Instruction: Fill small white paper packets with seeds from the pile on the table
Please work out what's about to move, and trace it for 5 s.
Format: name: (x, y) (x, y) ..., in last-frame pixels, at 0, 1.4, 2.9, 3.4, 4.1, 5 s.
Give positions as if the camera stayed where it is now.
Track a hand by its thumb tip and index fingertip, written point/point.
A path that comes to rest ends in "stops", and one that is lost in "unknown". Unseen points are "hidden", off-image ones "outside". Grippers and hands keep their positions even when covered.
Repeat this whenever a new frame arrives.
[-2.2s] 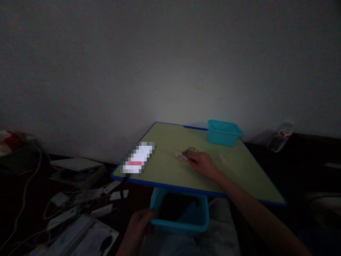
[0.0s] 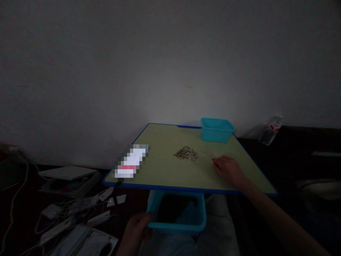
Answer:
small flat white packet: (207, 156) (193, 140) (181, 152) (180, 154) (180, 156) (179, 159)
right hand: (216, 164)/(212, 161) (198, 146)/(195, 142) (189, 155)/(184, 153) (188, 157)/(183, 154) (188, 159)/(183, 156) (187, 160)/(183, 158)

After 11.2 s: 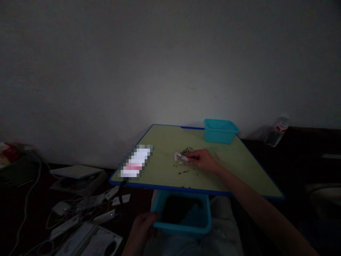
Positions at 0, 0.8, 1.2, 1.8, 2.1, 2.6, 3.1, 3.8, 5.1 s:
teal plastic tub containing dark seeds: (182, 213) (180, 212) (181, 211) (184, 212) (185, 212) (185, 212) (185, 212) (179, 210) (175, 209)
small flat white packet: (181, 158) (182, 160) (199, 161) (191, 171) (189, 176) (188, 176) (194, 170) (182, 171) (172, 174)
left hand: (159, 212)/(154, 228) (156, 212)/(153, 228) (159, 211)/(155, 227) (160, 210)/(155, 227) (161, 211)/(156, 228) (161, 210)/(157, 226) (161, 210)/(157, 228) (156, 209)/(152, 225) (151, 208)/(147, 224)
right hand: (190, 160)/(185, 157) (192, 161)/(187, 158) (210, 165)/(205, 162) (202, 175)/(197, 173) (200, 180)/(195, 179) (200, 181)/(195, 178) (205, 175)/(200, 172) (192, 175)/(187, 173) (183, 179)/(178, 178)

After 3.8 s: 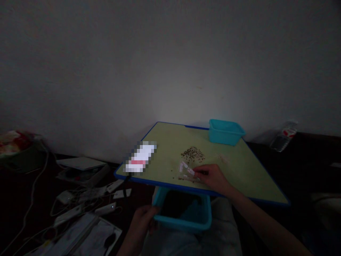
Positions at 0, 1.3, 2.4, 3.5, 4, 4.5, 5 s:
small flat white packet: (186, 169) (177, 172) (196, 157) (194, 160) (194, 161) (191, 162) (190, 164)
right hand: (197, 174)/(192, 172) (188, 177)/(182, 177) (205, 163)/(200, 160) (204, 165)/(200, 162) (205, 166)/(200, 163) (201, 166)/(197, 163) (201, 168)/(196, 164)

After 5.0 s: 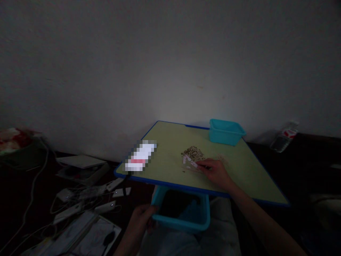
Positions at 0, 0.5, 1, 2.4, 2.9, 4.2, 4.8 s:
small flat white packet: (190, 163) (189, 164) (188, 169) (207, 158) (204, 156) (201, 159) (201, 157)
right hand: (201, 167)/(196, 163) (201, 168)/(195, 165) (199, 174)/(194, 171) (217, 166)/(211, 162) (214, 164)/(208, 160) (211, 165)/(205, 162) (210, 164)/(205, 161)

